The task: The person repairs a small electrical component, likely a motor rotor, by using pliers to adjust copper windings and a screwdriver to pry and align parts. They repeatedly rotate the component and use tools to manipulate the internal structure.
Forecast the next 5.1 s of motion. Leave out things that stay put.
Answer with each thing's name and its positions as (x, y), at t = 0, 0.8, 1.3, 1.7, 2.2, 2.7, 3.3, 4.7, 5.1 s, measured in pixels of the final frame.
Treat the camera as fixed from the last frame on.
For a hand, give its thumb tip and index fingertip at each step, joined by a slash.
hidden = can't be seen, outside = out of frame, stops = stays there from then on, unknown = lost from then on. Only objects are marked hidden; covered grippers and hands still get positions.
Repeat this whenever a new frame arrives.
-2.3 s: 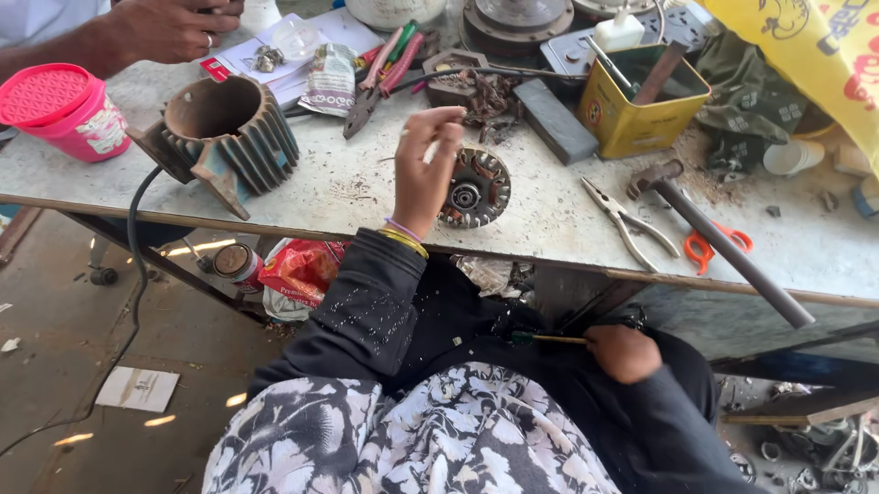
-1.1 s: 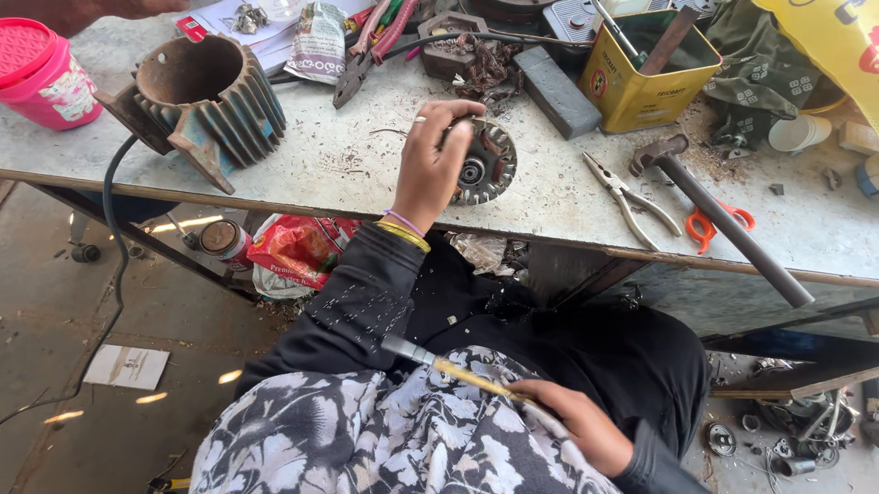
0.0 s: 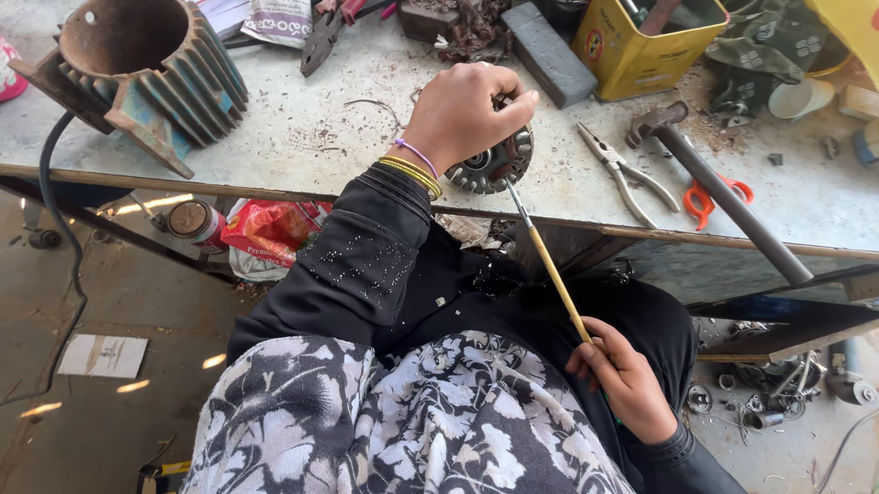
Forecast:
round slotted motor rotor with copper windings: (490, 151) (482, 159) (480, 160) (468, 137) (463, 137) (463, 136) (444, 93) stops
long screwdriver with yellow shaft and green handle: (563, 292) (556, 276) (567, 267) (555, 246) (537, 239) (527, 230) (580, 231) (426, 80) (408, 125)
left hand: (534, 98)/(514, 101) (513, 105)/(503, 118) (518, 109)/(482, 117) (483, 67)/(484, 94) (484, 70)/(472, 98) (492, 74)/(485, 103) (440, 14)/(434, 62) (477, 56)/(449, 71) (469, 44)/(452, 64)
right hand: (584, 349)/(577, 320) (587, 331)/(589, 310) (591, 298)/(593, 278) (579, 284)/(581, 262) (558, 272)/(562, 258) (545, 246)/(546, 237) (557, 252)/(564, 268) (465, 115)/(480, 125) (450, 121)/(472, 138)

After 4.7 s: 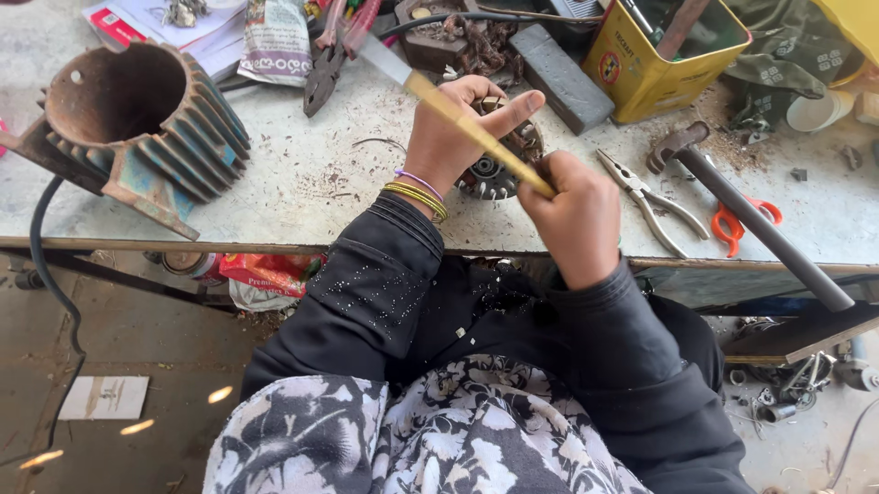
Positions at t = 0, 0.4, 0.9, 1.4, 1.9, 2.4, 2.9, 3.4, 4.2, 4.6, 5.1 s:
round slotted motor rotor with copper windings: (499, 154) (498, 151) (496, 157) (488, 152) (483, 152) (477, 153) (492, 162) (505, 179) (495, 157) (488, 141) (495, 145)
long screwdriver with yellow shaft and green handle: (481, 136) (464, 187) (470, 206) (590, 222) (617, 256) (609, 276) (630, 255) (631, 234) (574, 236) (623, 241) (590, 149)
left hand: (539, 110)/(498, 119) (534, 101)/(503, 114) (538, 108)/(510, 115) (514, 87)/(475, 123) (490, 78)/(453, 117) (482, 70)/(462, 119) (518, 98)/(481, 135) (558, 131)/(535, 153) (517, 78)/(486, 120) (495, 60)/(461, 114) (524, 92)/(489, 117)
right hand: (526, 172)/(542, 181) (512, 180)/(537, 198) (509, 184)/(534, 192) (629, 290)/(643, 262) (651, 314)/(659, 290) (647, 329)/(651, 297) (651, 284)/(675, 274) (659, 254)/(693, 242) (597, 287)/(594, 297) (653, 294)/(658, 281) (609, 167)/(608, 148)

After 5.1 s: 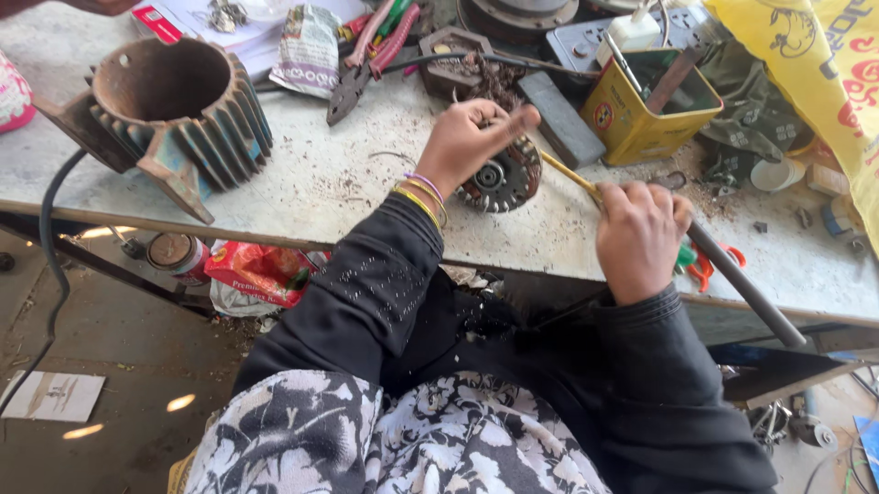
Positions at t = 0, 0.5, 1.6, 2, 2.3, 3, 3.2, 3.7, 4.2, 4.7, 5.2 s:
round slotted motor rotor with copper windings: (499, 170) (501, 170) (505, 182) (505, 179) (509, 175) (517, 177) (511, 175) (518, 179) (513, 182) (524, 193) (523, 193)
left hand: (532, 124)/(494, 145) (545, 139)/(514, 127) (552, 151)/(519, 145) (550, 145)/(512, 144) (548, 141)/(508, 139) (544, 131)/(514, 141) (544, 135)/(513, 140) (549, 172)/(535, 130) (549, 149)/(524, 140) (563, 160)/(534, 159) (562, 157)/(533, 155)
right hand: (601, 199)/(602, 183) (521, 185)/(537, 194) (505, 242)/(517, 234) (513, 237)/(530, 220) (524, 213)/(537, 202) (533, 199)/(548, 197) (531, 214)/(544, 192) (533, 208)/(545, 200) (514, 221)/(527, 213) (530, 249)/(532, 244) (539, 249)/(535, 238)

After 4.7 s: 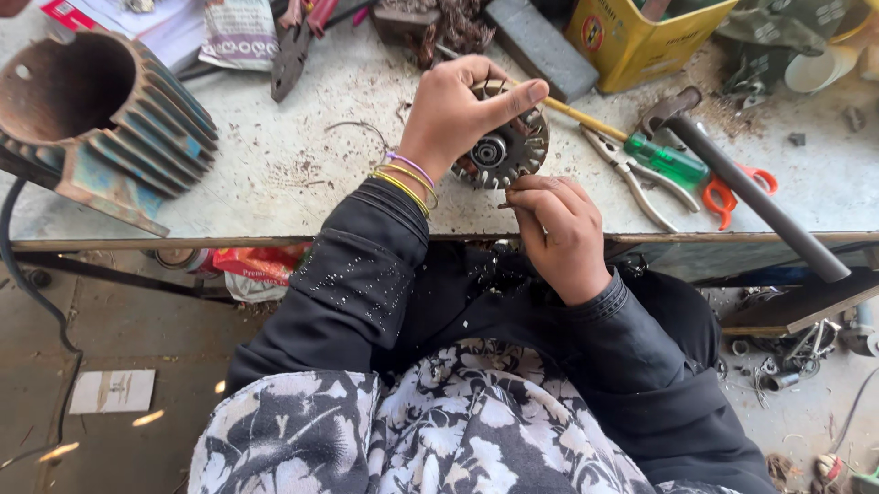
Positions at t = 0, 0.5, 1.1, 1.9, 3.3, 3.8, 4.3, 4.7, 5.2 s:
round slotted motor rotor with copper windings: (501, 141) (500, 141) (484, 134) (489, 131) (501, 101) (504, 101) (507, 130) (508, 132) (501, 141)
long screwdriver with yellow shaft and green handle: (593, 123) (593, 123) (593, 123) (594, 120) (699, 137) (663, 247) (651, 268) (642, 281) (644, 270)
left hand: (539, 95)/(511, 97) (537, 91)/(508, 93) (505, 74)/(498, 64) (508, 91)/(506, 81) (492, 59)/(495, 40) (513, 59)/(515, 49) (519, 91)/(537, 74) (516, 88)/(528, 83) (540, 94)/(530, 92)
right hand: (516, 204)/(515, 199) (526, 202)/(517, 192) (535, 195)/(538, 182) (653, 161)/(649, 151) (693, 241)/(704, 203) (706, 326)/(714, 284) (706, 342)/(695, 301) (683, 373)/(690, 315) (707, 343)/(710, 307)

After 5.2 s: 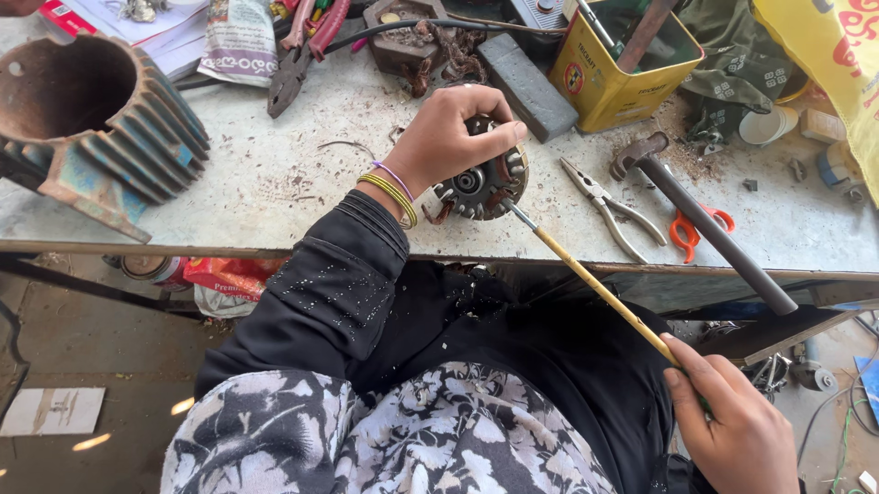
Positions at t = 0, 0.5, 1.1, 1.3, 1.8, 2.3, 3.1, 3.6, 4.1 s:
round slotted motor rotor with copper windings: (482, 173) (479, 167) (470, 149) (467, 152) (463, 171) (463, 177) (464, 175) (461, 185) (453, 183)
long screwdriver with yellow shaft and green handle: (611, 301) (598, 286) (538, 292) (535, 286) (543, 300) stops
left hand: (520, 132)/(510, 130) (519, 127)/(513, 134) (506, 123)/(496, 119) (499, 121)/(490, 120) (505, 137)/(501, 128) (507, 147)/(494, 144) (495, 142)/(485, 149) (483, 159)/(473, 167) (472, 144)/(474, 152)
right hand: (667, 372)/(670, 338) (637, 330)/(655, 319) (544, 349)/(552, 354) (539, 344)/(551, 348) (553, 359)/(563, 361) (568, 351)/(588, 347) (562, 356)/(578, 347) (560, 356)/(581, 346) (573, 363)/(591, 353)

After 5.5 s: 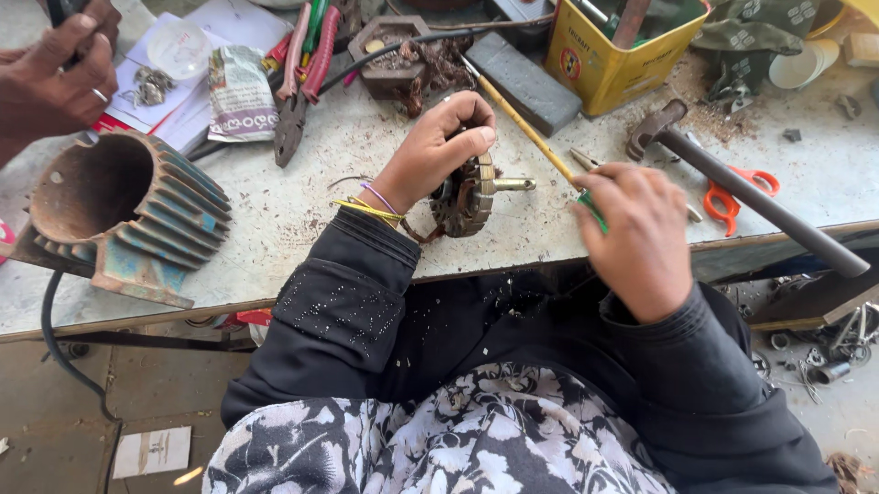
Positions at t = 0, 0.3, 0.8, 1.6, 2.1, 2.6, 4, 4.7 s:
round slotted motor rotor with copper windings: (466, 189) (464, 181) (454, 168) (448, 176) (448, 179) (449, 179) (452, 171) (448, 159)
silver needle-nose pliers: (604, 174) (632, 192) (625, 192) (533, 266) (491, 253) (494, 255) (509, 245) (538, 226)
left hand: (488, 137)/(485, 136) (482, 118)/(489, 132) (484, 169)/(482, 105) (459, 198)/(481, 126) (454, 203)/(489, 131) (455, 203)/(490, 132) (474, 163)/(484, 124) (471, 135)/(474, 99)
right hand: (580, 208)/(582, 185) (659, 207)/(655, 187) (660, 209)/(647, 185) (547, 311)/(512, 291) (512, 259)/(459, 276) (524, 273)/(460, 280) (524, 283)/(522, 242) (555, 255)/(552, 228)

